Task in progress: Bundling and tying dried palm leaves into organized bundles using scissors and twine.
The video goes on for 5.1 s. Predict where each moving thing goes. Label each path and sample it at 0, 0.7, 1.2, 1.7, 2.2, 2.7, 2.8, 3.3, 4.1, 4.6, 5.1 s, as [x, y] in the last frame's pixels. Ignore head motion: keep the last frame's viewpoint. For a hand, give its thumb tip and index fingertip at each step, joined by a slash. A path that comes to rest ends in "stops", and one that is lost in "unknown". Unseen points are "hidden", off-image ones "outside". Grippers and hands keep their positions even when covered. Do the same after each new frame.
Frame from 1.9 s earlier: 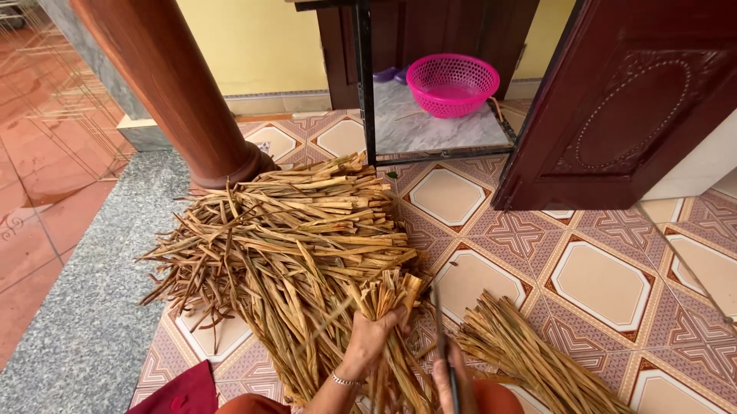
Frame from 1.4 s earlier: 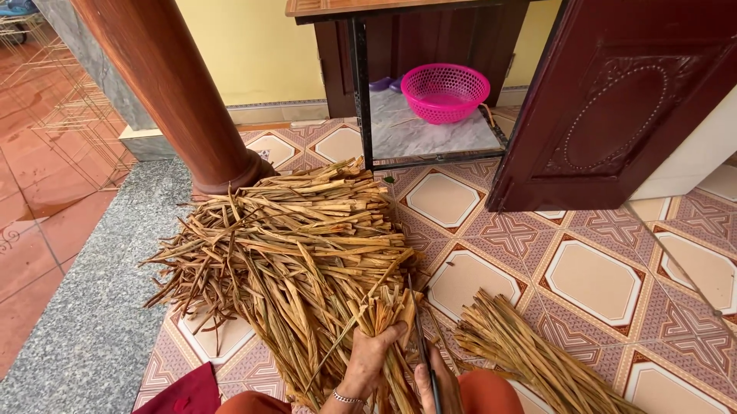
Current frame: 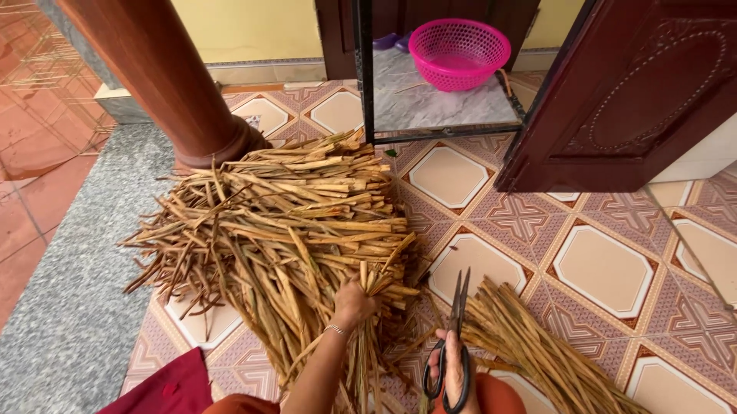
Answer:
black-handled scissors: [454, 334] [452, 315] [447, 328] [410, 353] [397, 367] [439, 349] [438, 341] [438, 326] [419, 349] [416, 354] [479, 330]
thick bunch of dried palm leaves: [363, 322] [354, 358] [362, 374] [358, 369] [353, 373] [315, 359] [316, 344] [297, 288] [375, 352] [375, 365] [342, 310]
left hand: [375, 298]/[369, 294] [369, 374]/[369, 344] [383, 364]/[377, 333] [378, 352]/[376, 347] [378, 359]/[374, 353] [292, 299]/[287, 299] [304, 289]/[296, 284] [326, 275]/[325, 266] [398, 342]/[392, 321] [394, 355]/[390, 334] [383, 288]/[377, 246]
right hand: [455, 331]/[439, 333] [443, 315]/[439, 304] [420, 344]/[436, 311] [414, 367]/[406, 344] [400, 378]/[392, 361] [436, 345]/[423, 344] [438, 341]/[425, 342] [439, 336]/[428, 330] [424, 371]/[426, 338] [427, 371]/[424, 341] [439, 357]/[451, 306]

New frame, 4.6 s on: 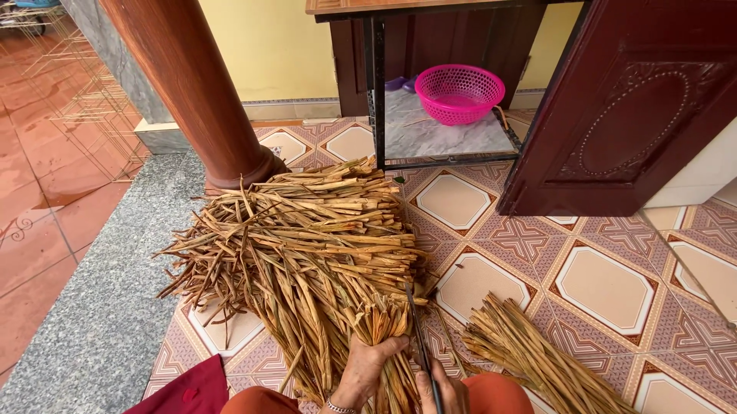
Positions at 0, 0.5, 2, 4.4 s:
black-handled scissors: [423, 351] [476, 317] [507, 240] [459, 377]
thick bunch of dried palm leaves: [386, 351] [359, 292] [320, 248] [238, 313]
left hand: [403, 341]/[399, 325] [393, 272]/[388, 240] [349, 258]/[348, 256] [174, 295]/[188, 303]
right hand: [433, 363]/[430, 341] [442, 340]/[452, 299] [504, 249]/[478, 229] [467, 383]/[442, 378]

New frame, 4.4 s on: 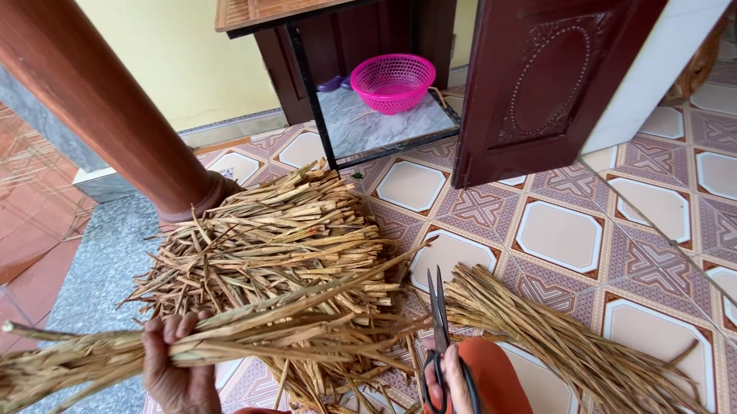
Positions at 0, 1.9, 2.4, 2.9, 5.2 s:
black-handled scissors: [442, 345] hidden hidden [421, 359] [553, 343]
thick bunch of dried palm leaves: [213, 336] [186, 348] [193, 349] [194, 354] [561, 333]
left hand: [143, 334]/[159, 338] [102, 363]/[120, 365] [103, 362]/[123, 364] [111, 364]/[130, 367] [534, 317]/[535, 337]

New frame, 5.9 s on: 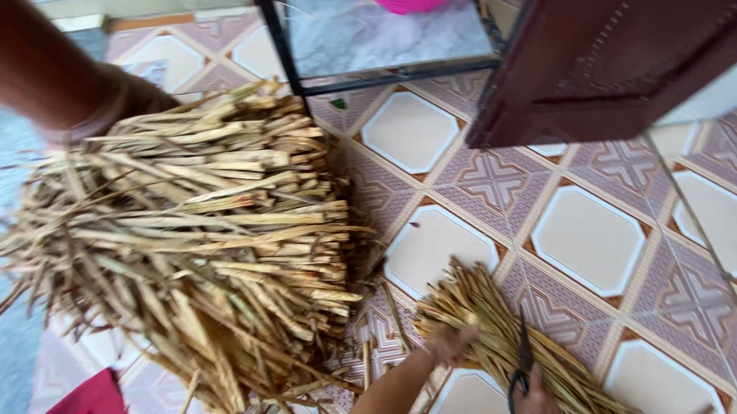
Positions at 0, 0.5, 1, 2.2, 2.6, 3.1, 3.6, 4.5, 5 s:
black-handled scissors: [523, 362] [487, 337] [429, 296] [389, 322] [412, 348] [364, 353] [393, 323] [424, 301] [425, 283]
thin bunch of dried palm leaves: hidden hidden [216, 301] [228, 322] [245, 322] [279, 342] [312, 361] [355, 361] [375, 338]
left hand: [480, 327]/[466, 347] [272, 315]/[271, 312] [232, 313]/[228, 305] [262, 333]/[256, 332] [216, 312]/[231, 300] [245, 338]/[254, 329] [278, 349]/[298, 351] [259, 300]/[258, 271] [271, 232]/[274, 203]

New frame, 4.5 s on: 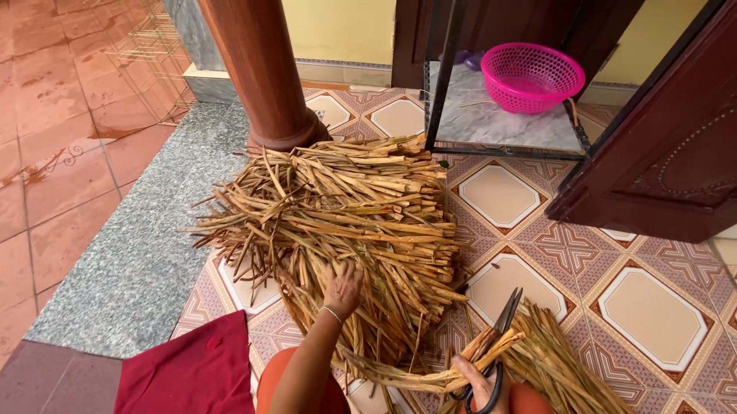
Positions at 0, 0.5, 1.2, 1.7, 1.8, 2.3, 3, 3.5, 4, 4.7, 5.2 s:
black-handled scissors: [495, 339] [492, 327] [480, 324] [490, 331] [494, 330] [477, 329] [479, 328] [467, 330] [467, 328] [445, 333] [459, 337]
thin bunch of dried palm leaves: [420, 380] [437, 367] [422, 345] [434, 339] [434, 342] [415, 359] [421, 362] [431, 350] [430, 344] [421, 334] [415, 338]
left hand: [357, 297]/[360, 274] [379, 245]/[387, 223] [429, 304]/[429, 304] [429, 343]/[437, 337] [412, 353]/[424, 347] [378, 385]/[352, 360] [361, 383]/[373, 370] [438, 365]/[428, 343] [427, 352]/[422, 347] [435, 342]/[423, 318] [423, 334]/[421, 332]
right hand: [473, 375]/[468, 357] [468, 364]/[469, 351] [448, 334]/[454, 322] [460, 334]/[463, 319] [466, 332]/[466, 317] [451, 339]/[454, 314] [464, 342]/[464, 315] [439, 344]/[443, 319] [437, 339]/[451, 313] [421, 346]/[432, 328] [436, 340]/[437, 329]

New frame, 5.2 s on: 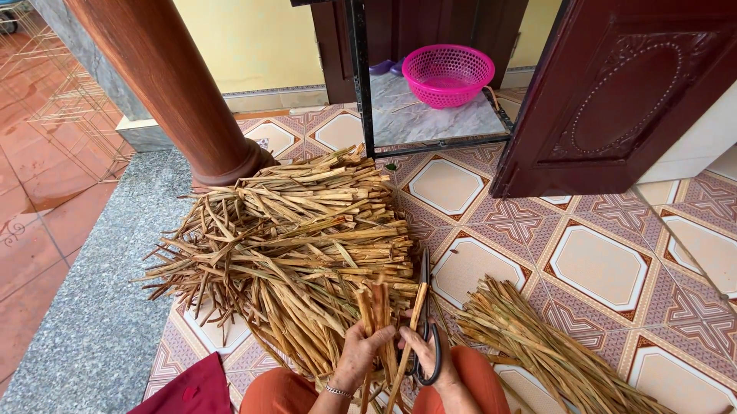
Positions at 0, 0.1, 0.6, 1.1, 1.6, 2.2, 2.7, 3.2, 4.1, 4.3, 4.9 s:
black-handled scissors: [424, 322] [420, 323] [404, 327] [427, 330] [444, 323] [406, 341] [399, 344] [398, 347] [439, 331] [438, 330] [434, 326]
thin bunch of dried palm leaves: [383, 334] [387, 334] [385, 339] [386, 332] [390, 340] [370, 331] [371, 331] [370, 333] [338, 289] [346, 277] [379, 283]
left hand: [389, 327]/[388, 326] [394, 333]/[395, 333] [395, 339]/[397, 338] [389, 339]/[386, 334] [406, 344]/[403, 340] [374, 316]/[376, 314] [377, 317]/[378, 314] [378, 322]/[380, 322] [341, 295]/[337, 290] [342, 282]/[344, 268] [389, 285]/[388, 279]
right hand: [403, 330]/[404, 320] [400, 332]/[402, 326] [391, 344]/[398, 330] [406, 339]/[415, 315] [423, 330]/[436, 308] [408, 335]/[397, 336] [403, 340]/[397, 340] [402, 338]/[398, 344] [450, 315]/[423, 327] [450, 316]/[422, 329] [443, 317]/[420, 324]

